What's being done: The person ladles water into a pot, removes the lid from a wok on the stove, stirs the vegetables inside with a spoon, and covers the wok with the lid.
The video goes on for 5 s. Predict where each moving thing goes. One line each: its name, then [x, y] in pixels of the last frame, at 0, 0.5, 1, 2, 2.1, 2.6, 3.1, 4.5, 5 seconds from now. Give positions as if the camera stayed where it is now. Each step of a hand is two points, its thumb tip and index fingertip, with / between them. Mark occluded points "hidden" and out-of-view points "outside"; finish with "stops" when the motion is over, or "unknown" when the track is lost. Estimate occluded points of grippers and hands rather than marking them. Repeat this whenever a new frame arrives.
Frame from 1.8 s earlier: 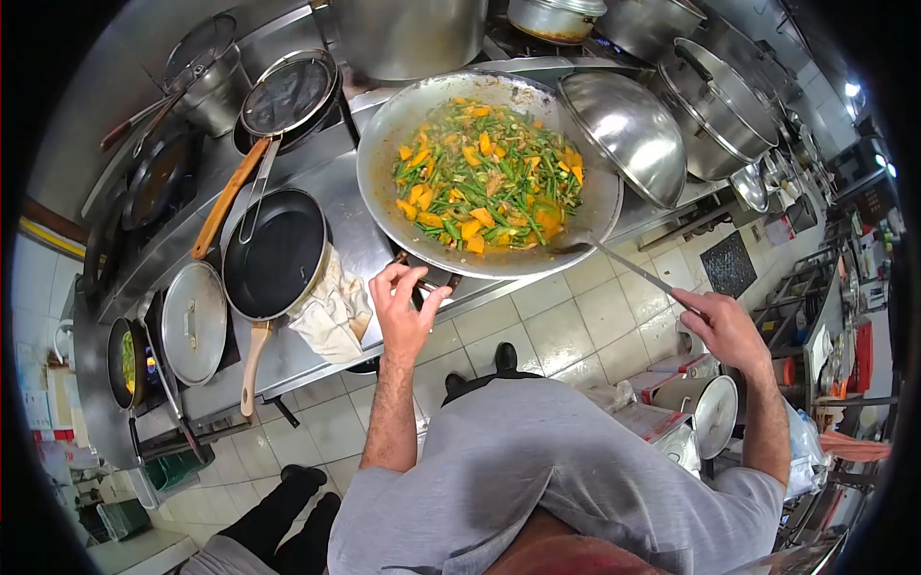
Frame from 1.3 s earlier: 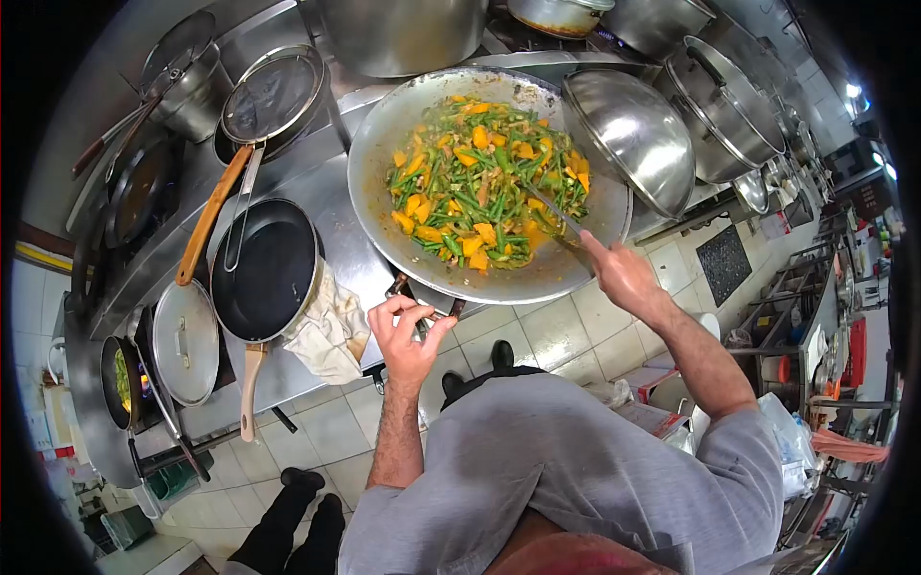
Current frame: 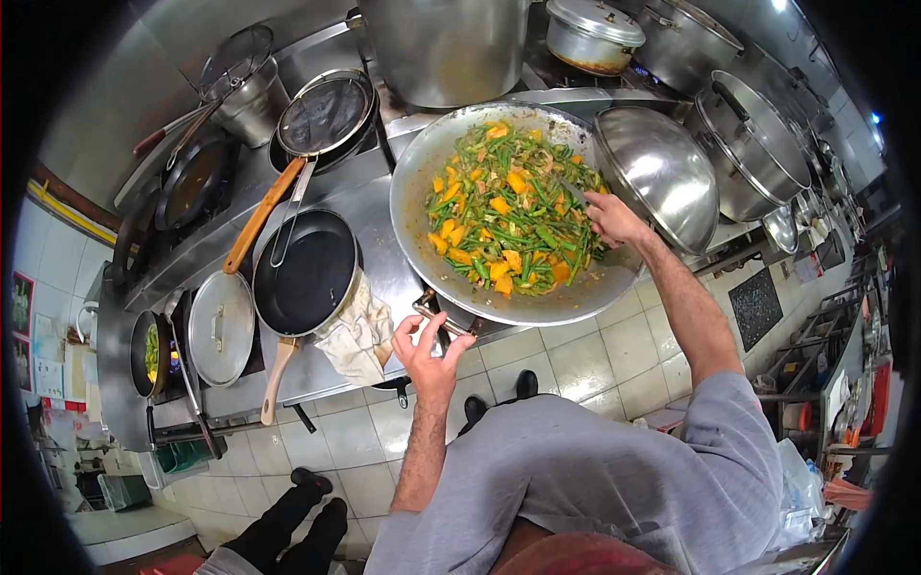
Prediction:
long metal serving spoon: [573, 191] [569, 224] [618, 322] [624, 194] [620, 197] [582, 224] [605, 246] [597, 244] [548, 230]
right hand: [591, 214]/[583, 198] [626, 283]/[606, 247] [668, 367]/[658, 343] [648, 253]/[642, 229] [639, 247]/[638, 228] [588, 246]/[587, 223] [654, 303]/[638, 270] [619, 266]/[611, 252] [606, 274]/[591, 242]

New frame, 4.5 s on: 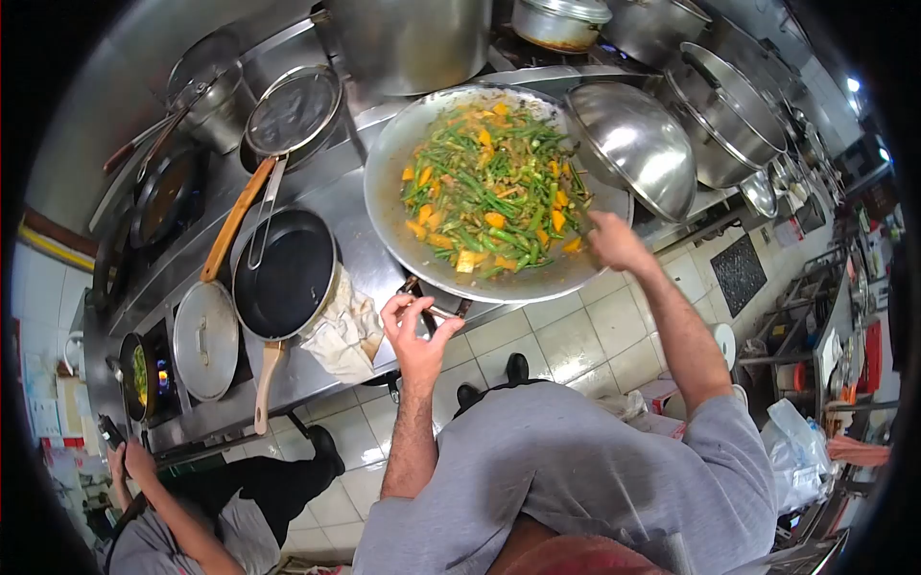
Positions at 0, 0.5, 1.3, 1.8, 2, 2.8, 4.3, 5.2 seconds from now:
long metal serving spoon: [578, 216] [528, 204] [540, 258] [588, 212] [567, 150] [550, 168] [578, 204] [532, 130]
right hand: [603, 236]/[593, 223] [592, 242]/[573, 212] [600, 262]/[573, 251] [660, 250]/[642, 223] [625, 195]/[614, 177] [579, 188]/[563, 169] [635, 232]/[616, 213] [568, 156]/[558, 143]

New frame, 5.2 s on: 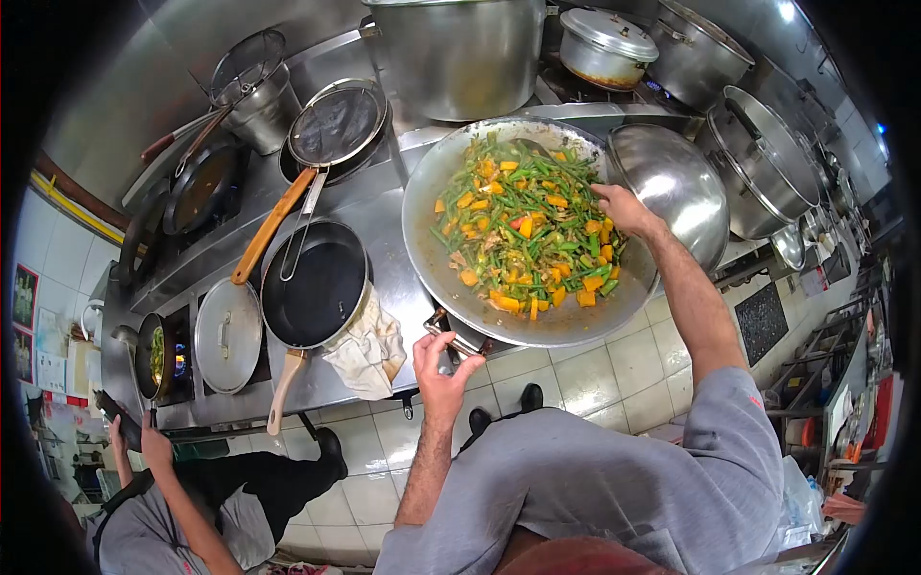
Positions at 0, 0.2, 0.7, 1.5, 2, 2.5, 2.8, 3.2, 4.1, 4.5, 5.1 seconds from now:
long metal serving spoon: [573, 172] [563, 189] [614, 170] [587, 221] [603, 265] [624, 256] [634, 265] [663, 276] [642, 298] [633, 324] [624, 308]
green okra piece: hidden hidden hidden hidden hidden hidden hidden hidden [578, 348] outside hidden
left hand: [483, 360]/[451, 336] [483, 361]/[452, 336] [484, 360]/[453, 336] [483, 361]/[454, 336] [484, 361]/[454, 337] [498, 293]/[496, 281] [516, 237]/[519, 225] [515, 238]/[517, 221] [559, 362]/[564, 332] outside outside
right hand: [606, 202]/[597, 187] [591, 211]/[578, 193] [651, 221]/[637, 202] [647, 265]/[628, 238] [654, 316]/[646, 289] [660, 316]/[658, 288] [667, 327]/[667, 300] [704, 332]/[698, 305] [686, 347]/[678, 318] [664, 382]/[665, 351] [648, 385]/[657, 351]

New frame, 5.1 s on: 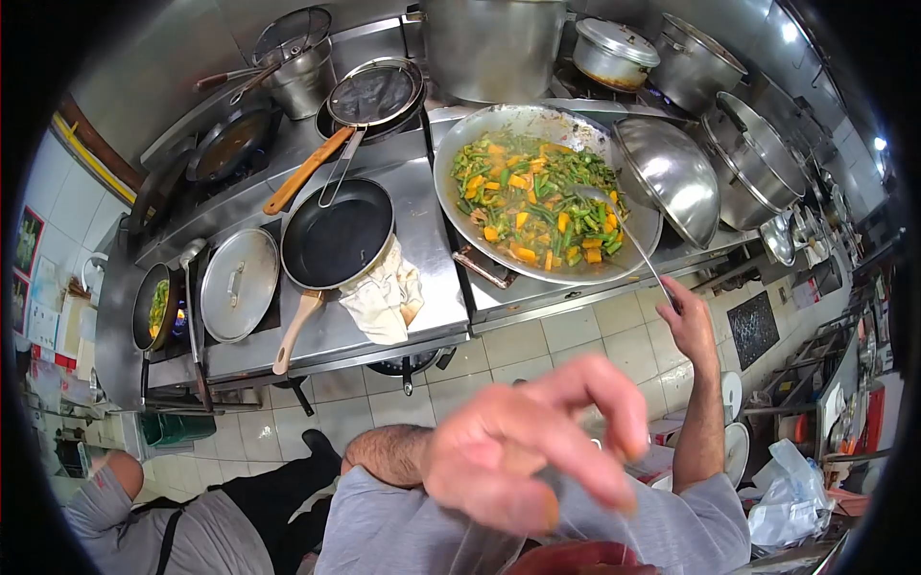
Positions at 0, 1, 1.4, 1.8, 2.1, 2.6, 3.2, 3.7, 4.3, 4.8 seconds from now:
long metal serving spoon: [633, 241] [537, 179] [589, 196] [668, 259] [634, 223] [630, 166] [544, 187] [558, 206] [564, 245] [648, 234]
left hand: [521, 517]/[600, 501] [510, 290]/[499, 265] [503, 294]/[495, 275] [518, 288]/[506, 261] [520, 288]/[506, 259] [518, 289]/[500, 260] stops
right hand: [659, 310]/[664, 281] [591, 214]/[565, 193] [636, 246]/[623, 218] [712, 309]/[702, 279] [673, 252]/[656, 235] [653, 209]/[645, 188] [599, 220]/[584, 196] [625, 235]/[595, 216] [629, 265]/[602, 252] [703, 276]/[691, 248]

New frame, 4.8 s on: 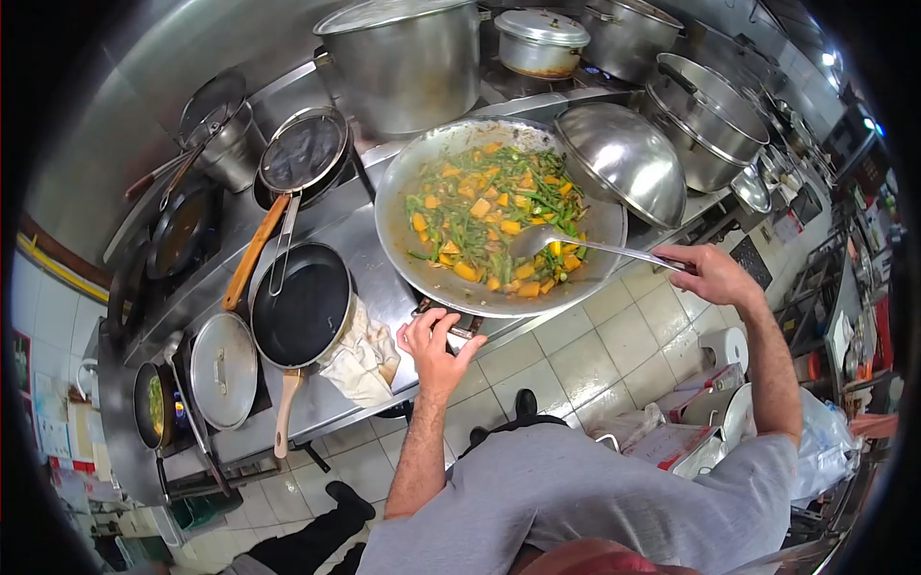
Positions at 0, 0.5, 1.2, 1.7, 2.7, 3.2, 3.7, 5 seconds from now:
long metal serving spoon: [610, 249] [595, 258] [592, 284] [648, 261] [552, 196] [478, 215] [505, 248] [470, 263]
left hand: [483, 341]/[457, 320] [483, 340]/[456, 318] [480, 343]/[454, 320] [479, 344]/[454, 322] [475, 343]/[452, 317] [426, 393]/[402, 376] [417, 403]/[397, 387] [486, 367]/[476, 344]
right hand: [678, 281]/[660, 253] [635, 281]/[629, 267] [626, 306]/[618, 293] [687, 287]/[678, 271] [612, 232]/[599, 213] [530, 236]/[506, 220] [564, 275]/[548, 258] [503, 362]/[511, 315]

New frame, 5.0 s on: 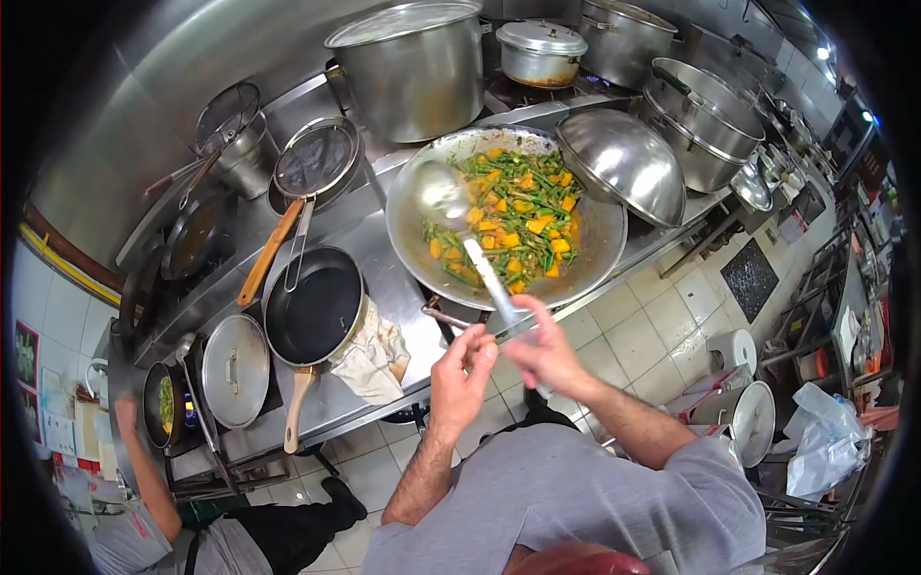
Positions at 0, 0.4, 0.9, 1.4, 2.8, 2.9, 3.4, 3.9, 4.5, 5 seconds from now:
long metal serving spoon: [476, 256] [428, 273] [355, 333] [358, 337] [329, 315] stops
domed steel wok lid: [623, 167] [623, 167] [620, 170] [618, 165] [496, 196] [496, 199] [509, 204] [505, 212] stops
left hand: [493, 353]/[483, 332] [472, 306]/[472, 302] [393, 345]/[392, 345] [378, 340]/[386, 343] [371, 382]/[365, 380] [373, 382]/[368, 379] [383, 398]/[380, 394] [383, 412]/[379, 409] [380, 405]/[378, 402] [385, 412]/[382, 409]
right hand: [509, 348]/[515, 305] [538, 281]/[521, 230] [640, 118]/[644, 113] [640, 105]/[641, 102] [485, 127]/[486, 116] [489, 131]/[490, 122] [503, 132]/[505, 126] [496, 142]/[497, 138] [494, 147]/[497, 139] [493, 157]/[499, 149]

